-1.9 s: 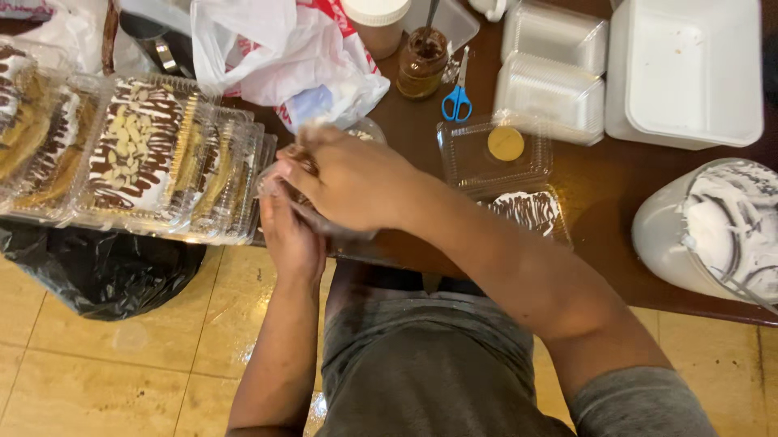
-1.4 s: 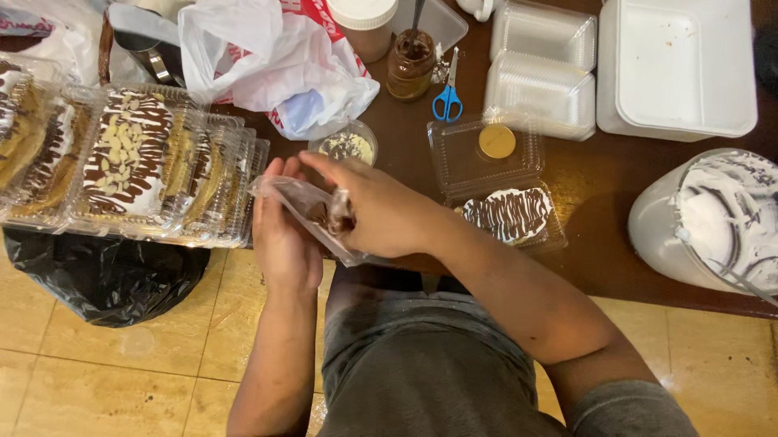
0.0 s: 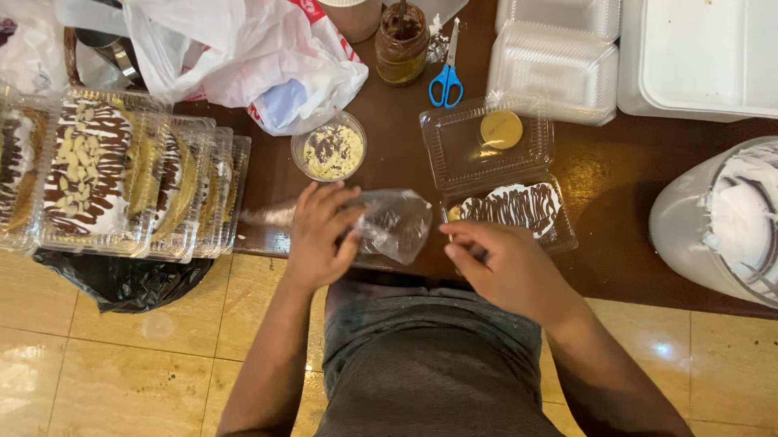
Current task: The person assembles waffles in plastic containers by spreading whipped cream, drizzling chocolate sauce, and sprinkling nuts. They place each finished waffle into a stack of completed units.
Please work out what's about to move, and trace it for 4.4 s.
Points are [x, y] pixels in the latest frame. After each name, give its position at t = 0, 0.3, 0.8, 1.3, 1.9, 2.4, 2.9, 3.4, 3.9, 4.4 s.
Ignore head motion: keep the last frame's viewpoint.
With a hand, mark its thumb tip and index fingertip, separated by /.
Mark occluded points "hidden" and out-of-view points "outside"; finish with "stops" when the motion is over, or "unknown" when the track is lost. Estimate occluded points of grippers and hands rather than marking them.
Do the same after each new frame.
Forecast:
clear piping bag with chocolate: [365, 223] [411, 232] stops
small clear cup of sliced nuts: [329, 146] [332, 151] [412, 167] [445, 148] [515, 150] [513, 154] [443, 149] [417, 151] [455, 161] [563, 167]
left hand: [350, 234]/[356, 209] [301, 154]/[290, 161] [366, 163]/[358, 179] [397, 121]/[396, 143] [471, 114]/[465, 134] [471, 120]/[464, 139] [390, 119]/[389, 137] [364, 124]/[360, 147] [407, 127]/[397, 144] [514, 151]/[499, 140]
right hand: [451, 251]/[445, 228] [464, 256]/[458, 232] [407, 196]/[395, 172] [455, 198]/[441, 194] [511, 175]/[491, 164] [510, 178]/[489, 168] [513, 184]/[496, 174] [508, 192]/[495, 188] [528, 173]/[521, 161] [572, 149]/[550, 111]

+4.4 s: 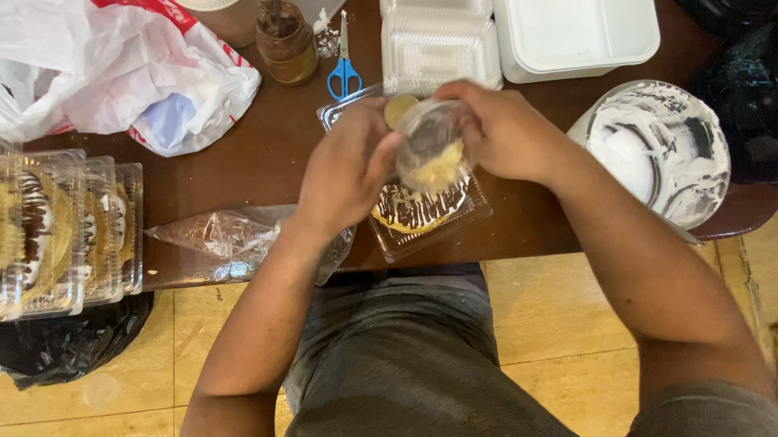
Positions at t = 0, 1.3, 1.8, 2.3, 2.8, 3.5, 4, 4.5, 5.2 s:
small clear cup of sliced nuts: [434, 144] [413, 155] [462, 138] [420, 152] [428, 155] [464, 136] [413, 163] [408, 171] [433, 149]
left hand: [397, 136]/[382, 127] [309, 115]/[312, 120] [310, 115]/[313, 118] [307, 111]/[312, 116] stops
right hand: [461, 124]/[434, 91] [450, 151]/[434, 113] [497, 138]/[489, 95] [458, 150]/[448, 109] [464, 155]/[453, 112] [496, 136]/[492, 100] [448, 157]/[441, 120] [446, 167]/[435, 132] [466, 152]/[462, 115]

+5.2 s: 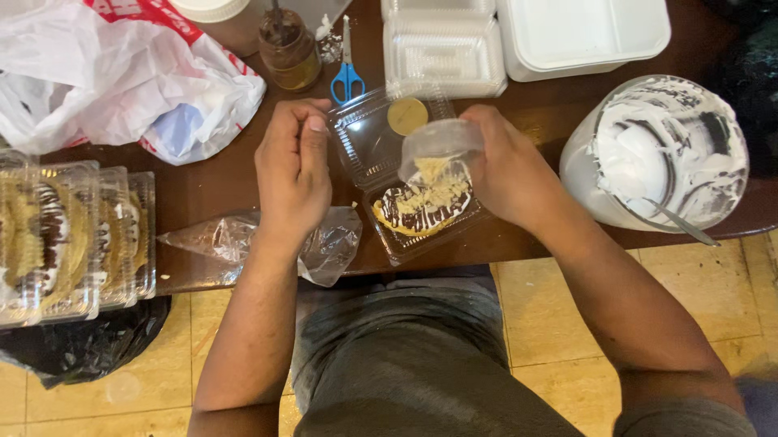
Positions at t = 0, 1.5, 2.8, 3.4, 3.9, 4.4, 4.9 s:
clear piping bag with chocolate: [249, 242] [249, 242] [249, 242] [249, 242] [249, 242] [258, 205] [403, 156]
small clear cup of sliced nuts: [440, 149] [265, 168] stops
clear clamshell container with waffle: [422, 198] [423, 196] [459, 217] [18, 204] outside stops
left hand: [315, 118]/[319, 117] [336, 145]/[320, 115] [401, 277]/[387, 239] outside [75, 359]/[47, 370] [294, 237]/[271, 212] [368, 192]/[361, 179]
right hand: [472, 153]/[468, 116] [482, 101]/[459, 110] [523, 234]/[513, 210] outside [208, 176]/[215, 159] [418, 202]/[423, 192] [398, 195]/[394, 150]

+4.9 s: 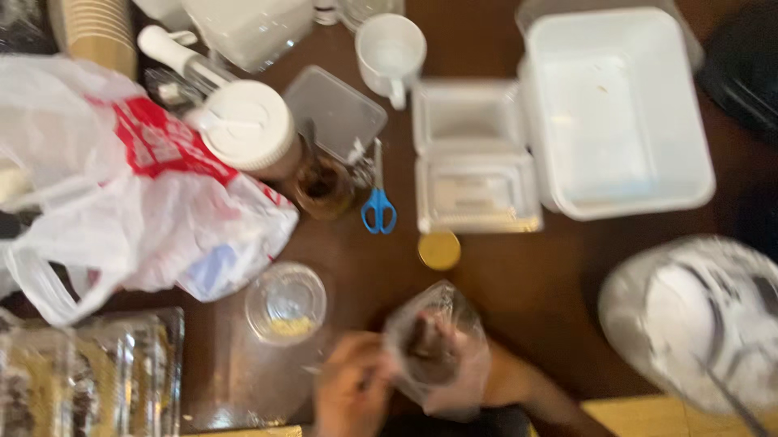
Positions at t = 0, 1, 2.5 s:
clear piping bag with chocolate: [432, 350] [439, 224] [456, 185]
large white plastic tub: [617, 112] [617, 112] [648, 144]
large translucent rectangular lid: [602, 7] [602, 7] outside
left hand: [392, 360]/[386, 351] [428, 190]/[425, 173] outside
right hand: [422, 360]/[415, 305] [550, 116]/[574, 109] [747, 142]/[761, 144]

